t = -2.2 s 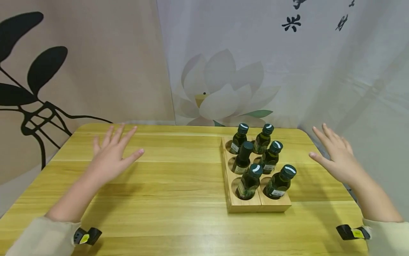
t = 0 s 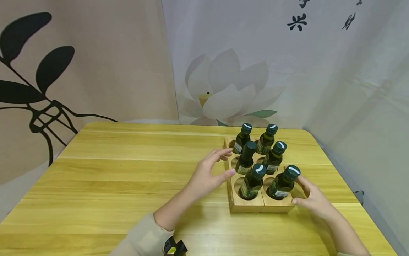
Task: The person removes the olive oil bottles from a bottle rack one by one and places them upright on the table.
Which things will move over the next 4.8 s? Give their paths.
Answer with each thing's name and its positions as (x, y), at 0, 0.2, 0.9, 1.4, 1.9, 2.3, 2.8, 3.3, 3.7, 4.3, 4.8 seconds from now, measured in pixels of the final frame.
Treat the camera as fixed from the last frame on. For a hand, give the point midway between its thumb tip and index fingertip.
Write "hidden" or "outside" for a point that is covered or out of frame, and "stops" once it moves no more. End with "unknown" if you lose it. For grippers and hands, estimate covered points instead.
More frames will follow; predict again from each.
green olive oil bottle: (252, 183) (252, 183) (252, 183) (252, 184) (252, 183) (251, 176) (239, 158) (222, 137) (215, 130) (211, 138) (210, 145)
left hand: (230, 160) (237, 162) (253, 172) (257, 170) (256, 168) (254, 161) (242, 141) (224, 119) (216, 111) (211, 120) (210, 129)

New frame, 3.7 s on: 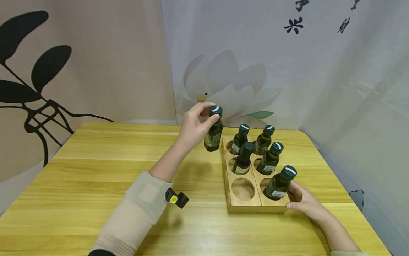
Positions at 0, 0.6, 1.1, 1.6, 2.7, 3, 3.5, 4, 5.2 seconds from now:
green olive oil bottle: (213, 131) (209, 138) (208, 146) stops
dark bottle with cream label: (243, 160) (243, 160) (243, 160) (243, 160) (243, 160) (243, 161) (244, 160) (245, 152) (202, 123)
left hand: (214, 112) (209, 120) (207, 129) (208, 131) (242, 143) (246, 146) (248, 147) (250, 136) (202, 99)

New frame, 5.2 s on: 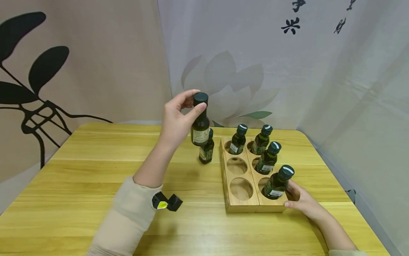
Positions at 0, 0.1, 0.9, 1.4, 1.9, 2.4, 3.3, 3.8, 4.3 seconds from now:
dark bottle with cream label: (200, 123) (193, 122) (183, 137) (182, 144) (182, 148) stops
left hand: (200, 99) (193, 99) (180, 118) (179, 128) (178, 132) (181, 122) (229, 124) (239, 123) (240, 126)

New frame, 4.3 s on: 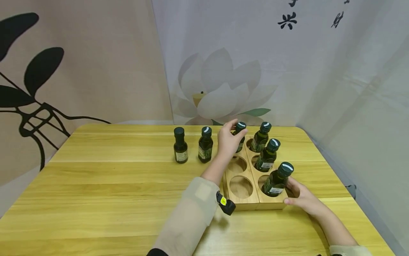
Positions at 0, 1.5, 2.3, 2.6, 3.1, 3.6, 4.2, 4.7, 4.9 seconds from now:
green olive oil bottle: (238, 139) (235, 123) (199, 115) (181, 113) (160, 115) (157, 128) (158, 142) (158, 147) (158, 147)
left hand: (239, 124) (237, 103) (199, 89) (179, 87) (156, 89) (151, 106) (152, 124) (151, 129) (151, 128)

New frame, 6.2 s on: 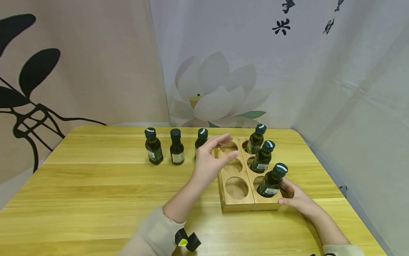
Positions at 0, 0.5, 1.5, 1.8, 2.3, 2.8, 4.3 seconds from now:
green olive oil bottle: (272, 182) (272, 182) (273, 183) (273, 180) (271, 172) (250, 154) (203, 162)
left hand: (231, 143) (263, 160) (279, 167) (280, 164) (279, 154) (256, 133) (202, 145)

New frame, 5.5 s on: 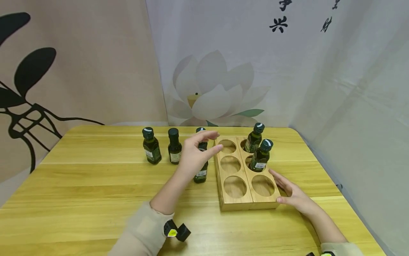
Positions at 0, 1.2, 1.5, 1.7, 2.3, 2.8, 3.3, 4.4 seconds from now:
green olive oil bottle: (261, 156) (261, 156) (263, 158) (263, 157) (262, 150) hidden (220, 129) (173, 151)
left hand: (218, 140) (263, 142) (265, 142) (265, 143) (266, 133) (259, 119) (221, 106) (169, 131)

